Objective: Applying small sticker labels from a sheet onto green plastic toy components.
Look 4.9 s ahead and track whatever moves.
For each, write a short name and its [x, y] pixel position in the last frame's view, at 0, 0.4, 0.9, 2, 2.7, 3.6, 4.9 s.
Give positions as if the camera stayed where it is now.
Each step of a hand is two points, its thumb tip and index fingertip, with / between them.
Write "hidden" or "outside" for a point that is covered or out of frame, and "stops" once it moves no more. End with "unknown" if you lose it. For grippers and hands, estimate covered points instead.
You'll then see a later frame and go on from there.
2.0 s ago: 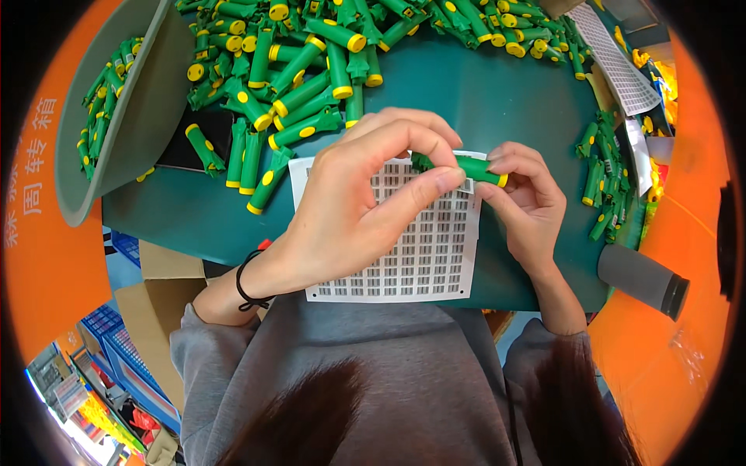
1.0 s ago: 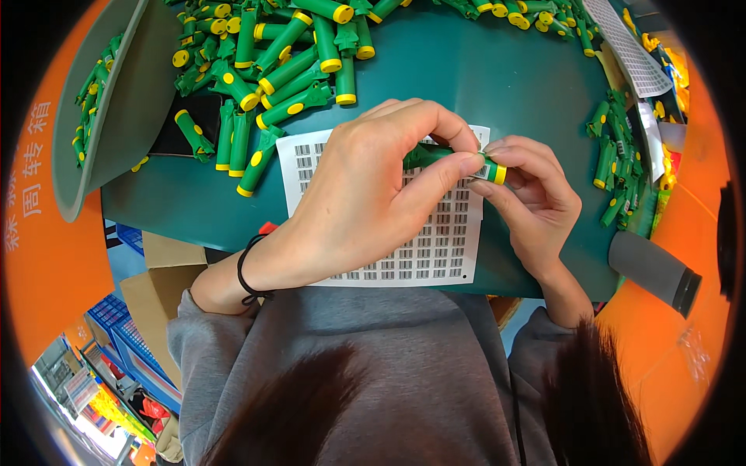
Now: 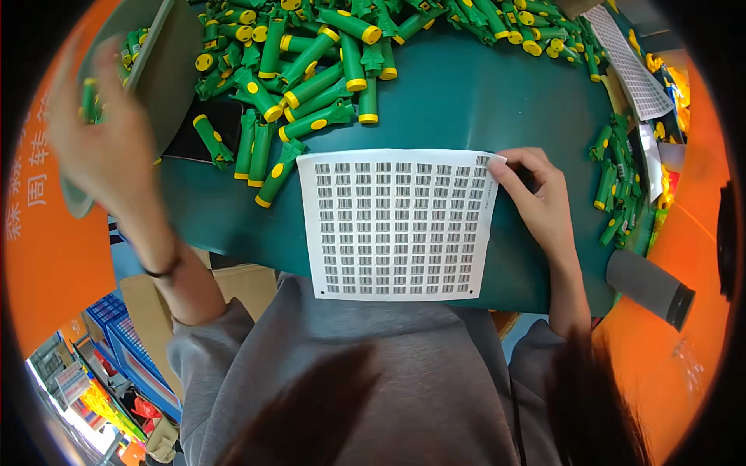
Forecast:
green toy tube with yellow cap: hidden hidden hidden hidden hidden [546, 54] [480, 178]
left hand: [152, 44]/[150, 28] [472, 186]/[487, 156] [462, 185]/[479, 156] [465, 179]/[469, 167] [465, 180]/[466, 168] [451, 167]/[448, 159] [477, 180]/[478, 168]
right hand: [497, 170]/[497, 162] [514, 173]/[486, 171] [504, 177]/[477, 180] [495, 186]/[477, 176] [497, 183]/[478, 175] [553, 71]/[566, 58] [494, 205]/[508, 166]

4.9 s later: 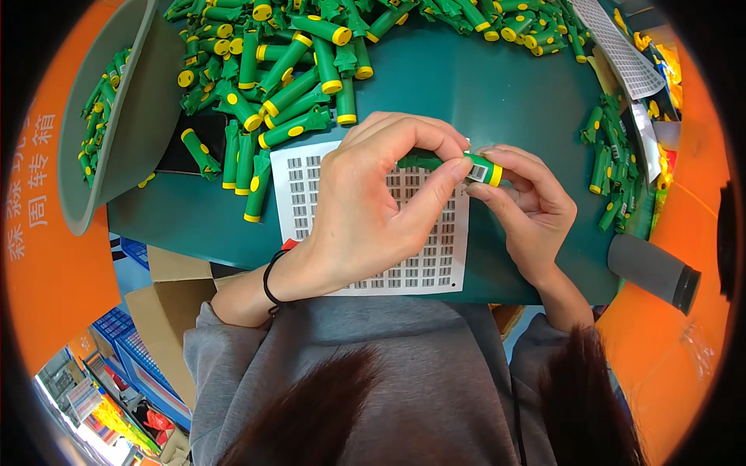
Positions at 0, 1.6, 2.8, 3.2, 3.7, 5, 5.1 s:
barcode sticker sheet: [375, 221] [375, 221] [375, 221] [362, 219] [373, 212] [418, 220] [418, 219]
green toy tube with yellow cap: [457, 167] [447, 161] [68, 133] hidden hidden hidden hidden
heap of green toy tubes: outside outside outside outside outside [418, 10] [419, 19]
left hand: [452, 169]/[451, 157] [450, 160]/[445, 151] [66, 105]/[74, 95] [296, 196]/[268, 170] [288, 199]/[270, 160] outside outside
right hand: [476, 194]/[486, 151] [475, 192]/[483, 153] [499, 163]/[500, 145] [463, 175]/[476, 135] [458, 181]/[466, 145] [482, 190]/[480, 168] [478, 187]/[478, 162]

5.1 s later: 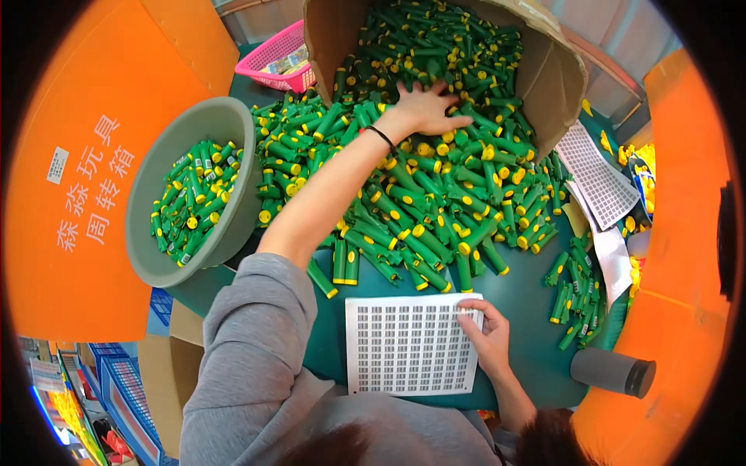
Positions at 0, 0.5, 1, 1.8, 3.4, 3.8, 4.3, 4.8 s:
barcode sticker sheet: [413, 345] [419, 332] [394, 350] [384, 365] stops
heap of green toy tubes: [434, 181] [418, 219] stops
left hand: [475, 124]/[457, 93] [362, 277]/[359, 258] [350, 321]/[344, 287] [359, 328]/[354, 312] [354, 331]/[365, 310] [353, 330]/[364, 310] [352, 323]/[350, 308] [347, 322]/[345, 313]
right hand: [458, 324]/[460, 306] [480, 314]/[489, 291] [473, 316]/[474, 299] [455, 332]/[458, 329] [396, 332]/[389, 311] [396, 331]/[387, 312] [393, 331]/[385, 310] [396, 331]/[389, 315]

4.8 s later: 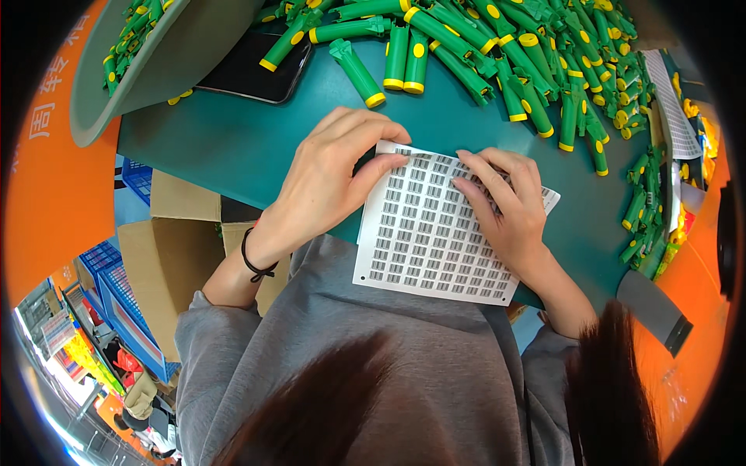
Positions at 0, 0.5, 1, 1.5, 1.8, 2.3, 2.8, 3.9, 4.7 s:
left hand: [397, 157]/[396, 141] [378, 163]/[402, 135] stops
right hand: [462, 182]/[464, 154] [462, 178]/[463, 147] [459, 176]/[453, 141] [460, 181]/[450, 149] [461, 176]/[460, 142] [494, 194]/[505, 162] [506, 200]/[518, 174] [531, 212]/[543, 187] [538, 216]/[554, 195]

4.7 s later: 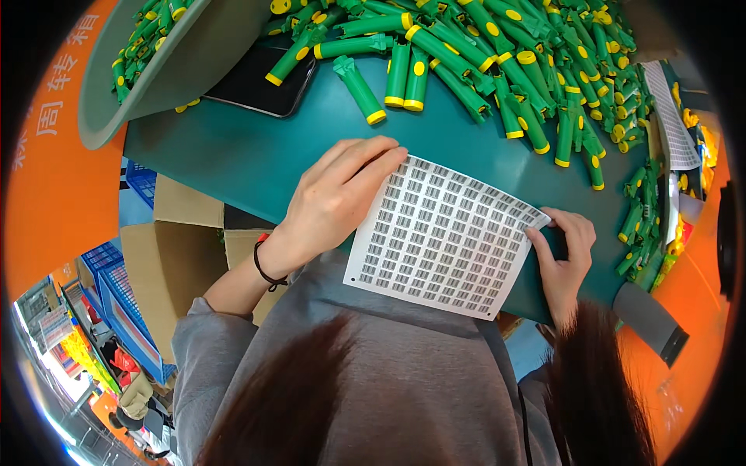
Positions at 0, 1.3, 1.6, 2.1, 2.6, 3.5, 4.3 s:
green toy tube with yellow cap: hidden [450, 193] [446, 199] [450, 197] [463, 202] hidden hidden
left hand: [383, 180]/[400, 150] [388, 148]/[389, 138] [451, 201]/[448, 191] [453, 199]/[446, 188] [469, 203]/[460, 193] [407, 176]/[421, 158] [410, 171]/[417, 156]
right hand: [534, 230]/[550, 209] [470, 219]/[477, 187] [468, 224]/[476, 188] [467, 221]/[474, 184] [473, 223]/[482, 187] [455, 184]/[458, 156] [462, 176]/[468, 150]

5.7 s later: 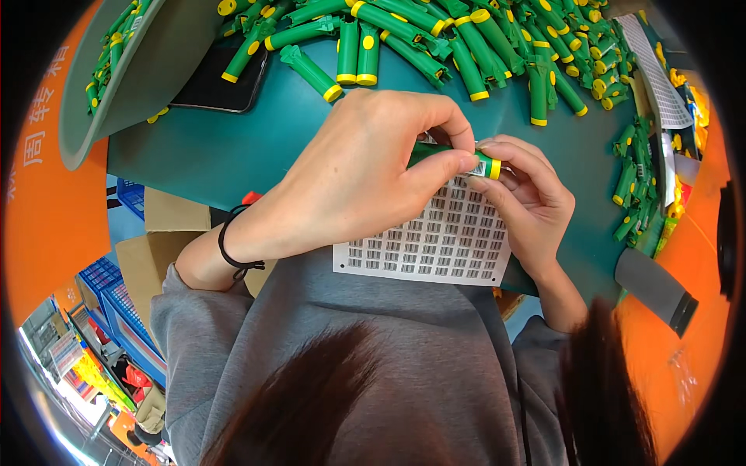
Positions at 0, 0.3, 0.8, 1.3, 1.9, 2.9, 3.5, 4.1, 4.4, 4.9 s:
green toy tube with yellow cap: [455, 160] [452, 161] [96, 85] hidden hidden hidden hidden hidden hidden hidden
green toy tube with yellow cap: [539, 94] [539, 94] [539, 94] [539, 94] [525, 82] [468, 168] [464, 168] hidden hidden hidden
green toy tube with yellow cap: hidden hidden hidden hidden [545, 66] [545, 66] [545, 66] [545, 66] [555, 67] [496, 151]
left hand: [460, 161]/[452, 149] [465, 163]/[452, 151] [143, 38]/[153, 20] [397, 155]/[399, 131] [388, 144]/[397, 131] [469, 165]/[459, 152] [469, 158]/[459, 147] unknown
right hand: [475, 186]/[482, 144] [476, 187]/[482, 146] [550, 118]/[567, 94] [528, 108]/[551, 110] [521, 112]/[539, 100] [484, 189]/[493, 144] [482, 192]/[490, 146] [550, 80]/[568, 77] [551, 61]/[564, 42] [503, 176]/[518, 139]

